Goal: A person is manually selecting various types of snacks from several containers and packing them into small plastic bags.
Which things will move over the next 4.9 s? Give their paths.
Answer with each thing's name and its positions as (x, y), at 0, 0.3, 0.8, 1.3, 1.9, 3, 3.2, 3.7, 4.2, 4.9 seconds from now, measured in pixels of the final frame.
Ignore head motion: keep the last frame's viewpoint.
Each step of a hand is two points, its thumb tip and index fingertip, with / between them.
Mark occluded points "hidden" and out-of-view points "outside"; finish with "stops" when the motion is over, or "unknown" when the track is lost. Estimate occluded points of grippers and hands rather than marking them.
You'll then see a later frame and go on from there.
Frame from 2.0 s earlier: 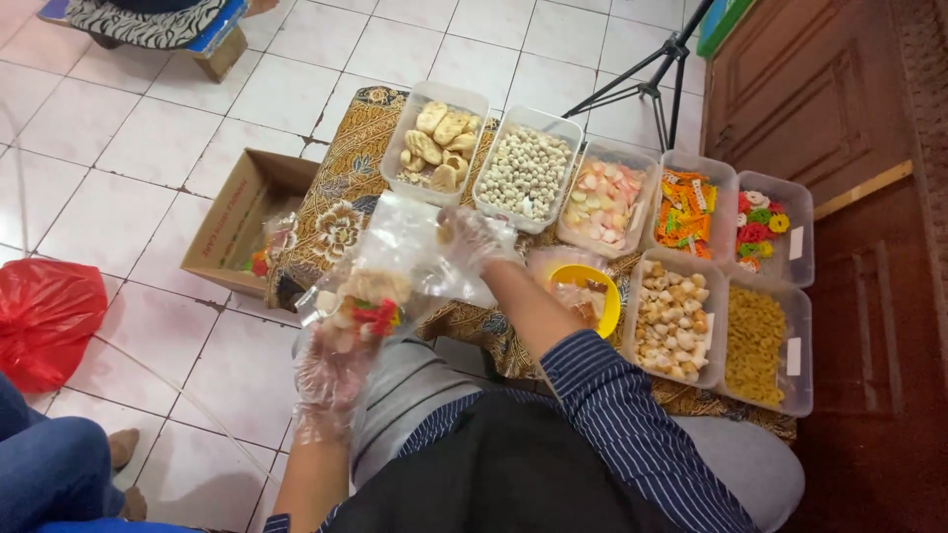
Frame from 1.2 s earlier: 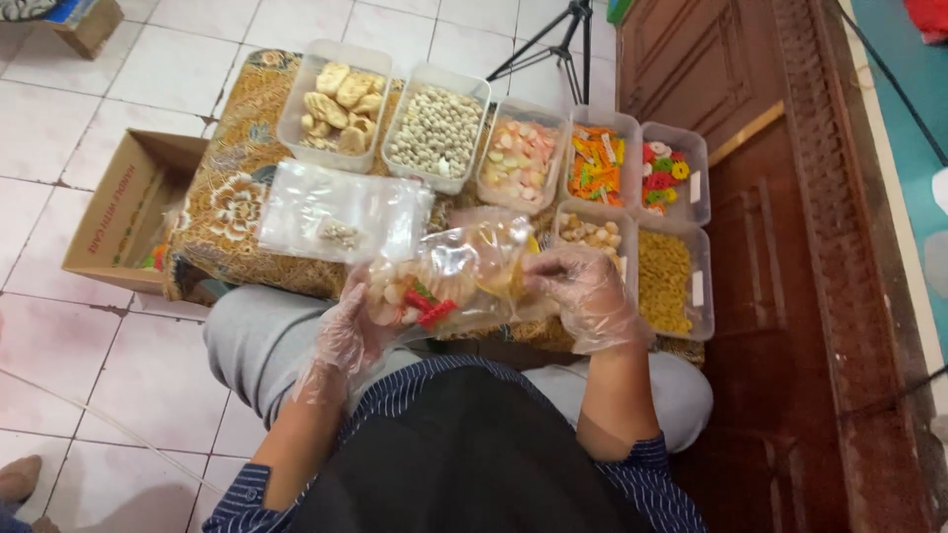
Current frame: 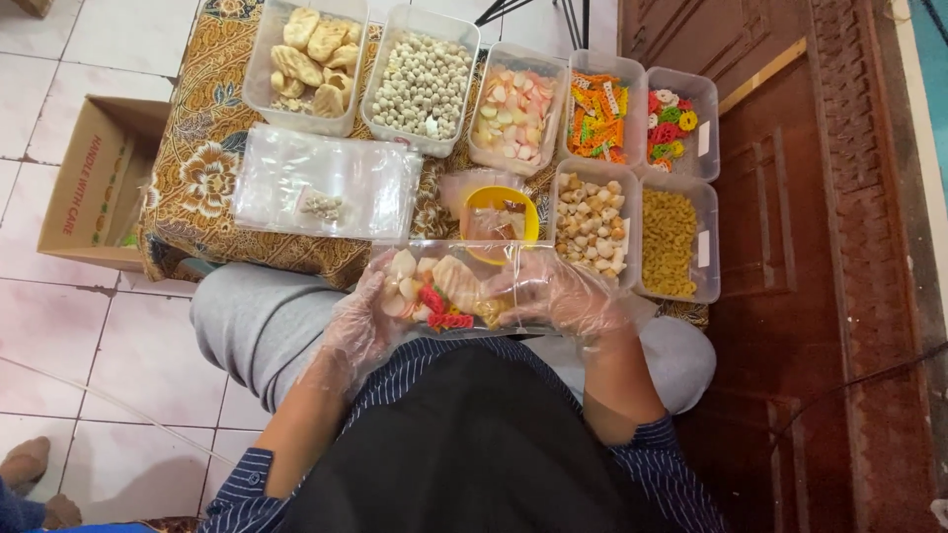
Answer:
clear plastic bag of mixed snacks: (456, 289) (453, 296) (451, 297) (435, 292) (329, 289) (362, 276) (391, 279) (438, 288) (441, 294) (366, 274)
small packet of yellow macaroni: (495, 309) (491, 316) (479, 316) (453, 314) (351, 291) (401, 276) (425, 285) (461, 310) (462, 315) (388, 280)
small packet of white round snacks: (320, 204) (320, 204) (320, 204) (320, 204) (320, 204) (449, 231) (470, 239) (457, 285) (455, 287) (378, 254)
left hand: (386, 269)/(391, 249) (385, 273)/(387, 257) (385, 279)/(395, 266) (362, 267)/(387, 261) (242, 316)/(267, 301) (300, 295)/(297, 259) (320, 293)/(320, 252) (369, 291)/(371, 255) (379, 285)/(390, 257) (299, 285)/(306, 270)
right hand: (502, 323)/(489, 293) (506, 328)/(482, 304) (489, 318)/(486, 306) (476, 317)/(474, 310) (421, 207)/(415, 172) (463, 236)/(475, 228) (479, 250)/(492, 239) (512, 292)/(480, 282) (492, 313)/(478, 304) (557, 227)/(556, 208)

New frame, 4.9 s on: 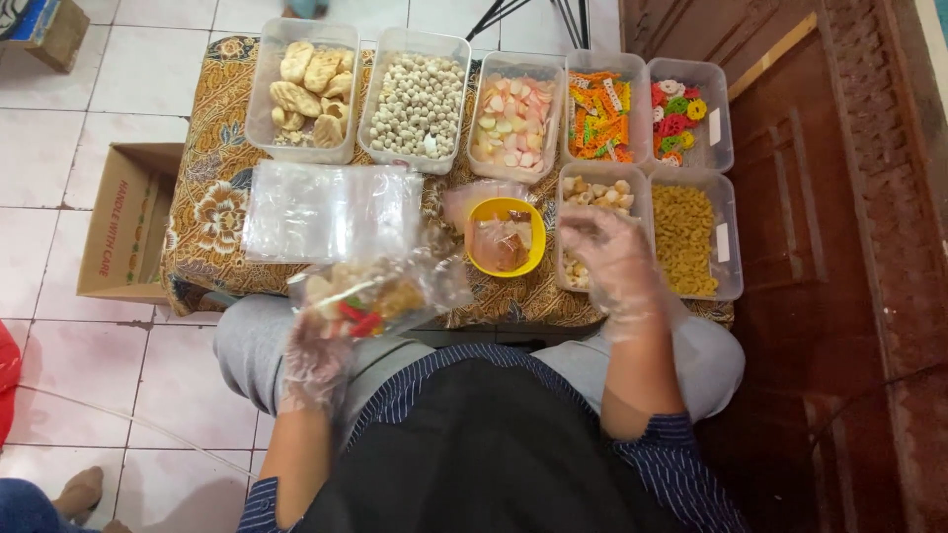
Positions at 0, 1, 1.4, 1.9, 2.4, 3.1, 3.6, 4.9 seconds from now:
clear plastic bag of mixed snacks: (378, 295) (404, 296) (427, 298) (433, 303) (439, 307) (406, 298) (382, 289) (419, 240)
small packet of yellow macaroni: (400, 299) (428, 306) (454, 311) (468, 318) (472, 326) (432, 304) (409, 296) (457, 245)
small packet of white round snacks: (388, 274) (415, 280) (436, 288) (449, 297) hidden hidden hidden hidden
small sachet of brown seasoning: hidden (533, 230) (524, 257) (487, 276) (466, 301) (408, 280) (375, 271) (433, 219)
small sachet of reddish seasoning powder: hidden hidden hidden hidden hidden hidden (503, 231) (559, 218)
left hand: (312, 311)/(320, 295) (330, 310)/(346, 306) (352, 310)/(366, 293) (368, 316)/(366, 280) (374, 318)/(372, 284) (337, 313)/(347, 304) (318, 313)/(331, 301) (351, 251)/(369, 249)
right hand: (560, 239)/(558, 219) (545, 250)/(538, 228) (545, 265)/(552, 253) (499, 270)/(512, 263) (492, 287)/(499, 273) (549, 239)/(543, 223) (507, 231)/(503, 224) (571, 227)/(579, 199)

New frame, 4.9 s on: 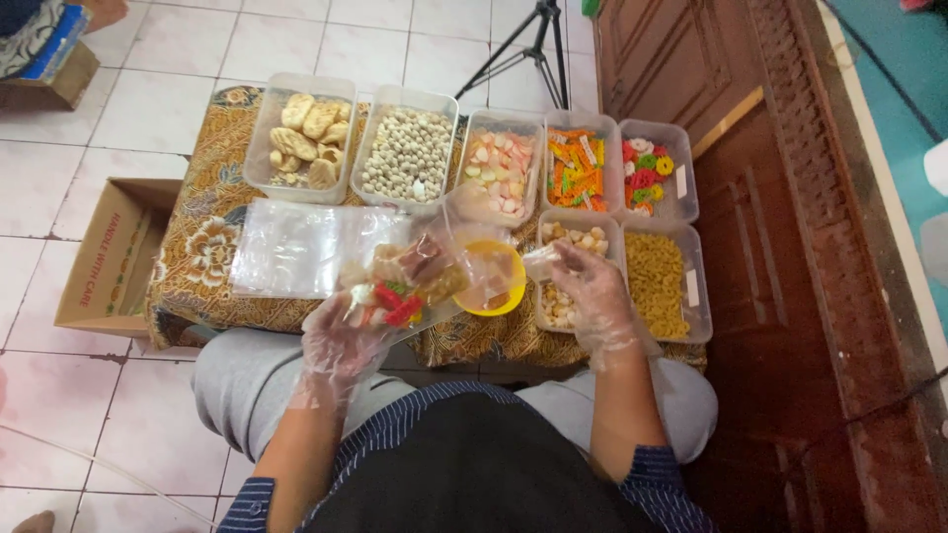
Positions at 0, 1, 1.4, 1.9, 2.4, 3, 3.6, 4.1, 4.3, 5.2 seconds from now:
clear plastic bag of mixed snacks: (407, 278) (403, 281) (437, 290) (459, 328) (464, 329) (461, 339) (449, 345) (450, 323) (459, 330) (458, 334)
small packet of yellow macaroni: (443, 284) (436, 286) (462, 305) (484, 354) (487, 356) (484, 363) hidden hidden hidden hidden
small sachet of brown seasoning: (421, 259) (413, 259) (440, 281) hidden hidden hidden hidden hidden hidden hidden
small sachet of reddish seasoning powder: (539, 262) (515, 325) (542, 313) (496, 318) (471, 332) (463, 339) (453, 337) (446, 336) (466, 345) hidden
left hand: (342, 286)/(359, 285) (334, 292)/(352, 291) (351, 305)/(374, 287) (396, 333)/(397, 298) (398, 336)/(397, 301) (396, 337)/(395, 303) (384, 341)/(386, 312) (388, 329)/(384, 302) (405, 329)/(398, 297) (472, 347)/(478, 310)
right hand: (550, 271)/(558, 245) (513, 352)/(504, 331) (550, 306)/(560, 299) (536, 312)/(534, 314) (534, 325)/(526, 312) (527, 351)/(510, 345) (518, 373)/(483, 335) (550, 363)/(522, 305) (513, 340)/(499, 325) (498, 316)/(497, 270)

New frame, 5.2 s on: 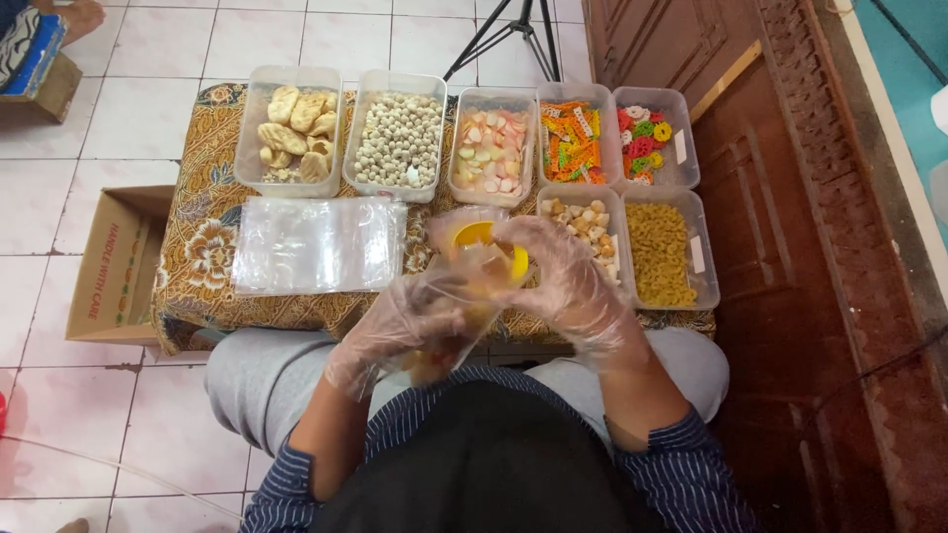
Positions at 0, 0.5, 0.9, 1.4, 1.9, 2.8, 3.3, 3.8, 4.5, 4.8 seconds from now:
clear plastic bag of mixed snacks: (452, 318) (445, 357) (402, 373) (395, 382) (388, 378) (377, 373) (376, 381) (362, 374) (390, 323) (391, 307)
left hand: (467, 330)/(471, 292) (432, 353)/(436, 363) (406, 371)/(395, 397) (407, 386)/(404, 391) (391, 384)/(387, 377) (382, 373)/(370, 358) (370, 367)/(378, 361) (347, 337)/(347, 332) (393, 355)/(371, 304) (398, 322)/(386, 306)
right hand: (491, 297)/(486, 250) (481, 350)/(472, 352) (445, 365)/(435, 364) (428, 372)/(415, 364) (406, 367)/(399, 360) (389, 367)/(382, 354) (383, 364)/(381, 357) (402, 328)/(407, 334) (392, 355)/(399, 328) (402, 333)/(411, 324)

